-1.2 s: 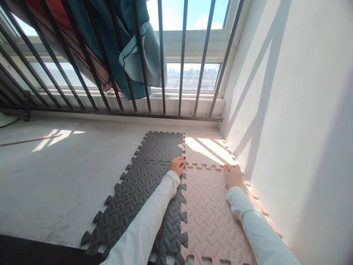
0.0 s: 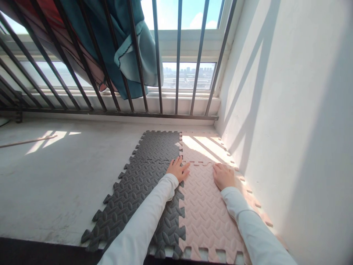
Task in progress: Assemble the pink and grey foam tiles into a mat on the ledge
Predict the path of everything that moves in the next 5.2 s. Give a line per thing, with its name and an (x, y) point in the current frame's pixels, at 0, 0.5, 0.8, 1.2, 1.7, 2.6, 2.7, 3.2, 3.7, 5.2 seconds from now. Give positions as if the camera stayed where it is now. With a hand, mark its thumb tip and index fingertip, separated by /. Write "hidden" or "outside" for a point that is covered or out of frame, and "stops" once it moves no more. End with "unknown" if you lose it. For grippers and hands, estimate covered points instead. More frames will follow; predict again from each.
left hand: (189, 171)/(190, 163) (189, 171)/(190, 163) (189, 171)/(190, 162) (188, 170)/(187, 160) (189, 165)/(185, 156) (180, 184)/(164, 167) (180, 189)/(164, 168) (179, 189)/(165, 168) (180, 189)/(166, 168) (141, 173)/(131, 165)
right hand: (215, 170)/(212, 166) (210, 169)/(204, 165) (214, 171)/(211, 162) (217, 172)/(224, 162) (217, 171)/(222, 164) (185, 166)/(185, 157) (183, 166)/(182, 156) (179, 164)/(180, 155) (179, 156)/(179, 148) (183, 150)/(180, 145)

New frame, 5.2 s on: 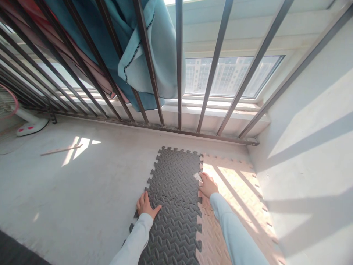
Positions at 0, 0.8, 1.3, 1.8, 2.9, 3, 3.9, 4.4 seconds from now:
left hand: (157, 204)/(146, 192) (157, 207)/(149, 194) (157, 210)/(150, 196) (157, 211)/(149, 195) (156, 211)/(149, 195) (156, 211)/(149, 195) (154, 214)/(149, 197) (159, 182)/(151, 171)
right hand: (203, 187)/(200, 174) (202, 178)/(201, 166) (203, 174)/(200, 165) (202, 170)/(201, 159) (205, 164)/(201, 152) (205, 163)/(202, 152) (202, 164)/(201, 157) (216, 183)/(219, 175)

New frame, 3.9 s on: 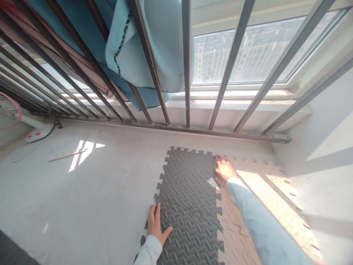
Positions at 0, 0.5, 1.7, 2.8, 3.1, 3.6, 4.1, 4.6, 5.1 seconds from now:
left hand: (165, 224)/(158, 205) (168, 188)/(159, 176) (198, 264)/(195, 225) outside/(201, 231) outside/(197, 234) outside/(188, 239) unknown
right hand: (217, 167)/(214, 159) (235, 190)/(238, 179) (269, 238)/(276, 225) (240, 255)/(243, 232) outside/(257, 244) outside/(272, 260) outside/(271, 261) outside/(272, 263) outside

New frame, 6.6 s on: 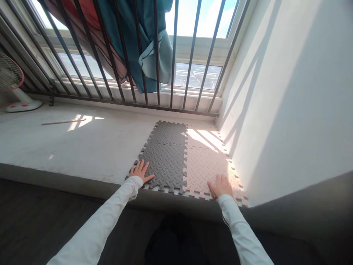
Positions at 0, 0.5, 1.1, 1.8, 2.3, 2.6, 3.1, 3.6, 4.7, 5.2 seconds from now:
left hand: (153, 175)/(147, 163) (162, 178)/(155, 164) (167, 185)/(161, 173) stops
right hand: (209, 181)/(217, 174) (207, 183)/(212, 175) (200, 187)/(207, 178) unknown

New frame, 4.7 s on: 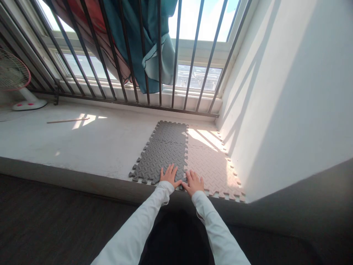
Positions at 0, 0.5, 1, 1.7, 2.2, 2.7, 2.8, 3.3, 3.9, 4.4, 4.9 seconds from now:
left hand: (180, 179)/(177, 167) (159, 185)/(173, 179) (162, 183)/(167, 180) (163, 173)/(168, 169) (179, 182)/(179, 171) (188, 171)/(188, 160) (188, 164)/(187, 157) (187, 152)/(185, 147) (170, 145)/(167, 141) (161, 142)/(156, 138) (166, 161)/(164, 153)
right hand: (184, 181)/(187, 172) (171, 232)/(169, 220) outside (179, 218)/(176, 210) (199, 186)/(200, 178) (191, 170)/(192, 162) (191, 166)/(192, 158) (190, 151)/(191, 146) (200, 149)/(203, 145) (209, 150)/(213, 146) (199, 164)/(201, 156)

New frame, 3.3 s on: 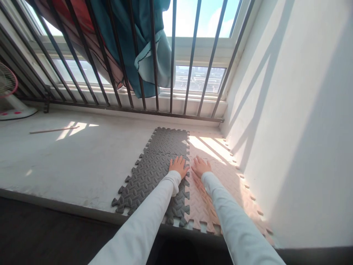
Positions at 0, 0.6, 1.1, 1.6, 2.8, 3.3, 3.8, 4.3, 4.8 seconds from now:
left hand: (188, 167)/(186, 160) (168, 157)/(165, 152) (157, 153)/(152, 149) (162, 180)/(161, 168) (137, 207)/(131, 193) (127, 191)/(124, 191) (155, 196)/(150, 195) (153, 195)/(150, 193) (154, 193)/(152, 192)
right hand: (192, 166)/(193, 159) (205, 162)/(208, 157) (216, 163)/(220, 158) (204, 183)/(207, 172) (205, 225)/(212, 207) (203, 222)/(207, 205) stops

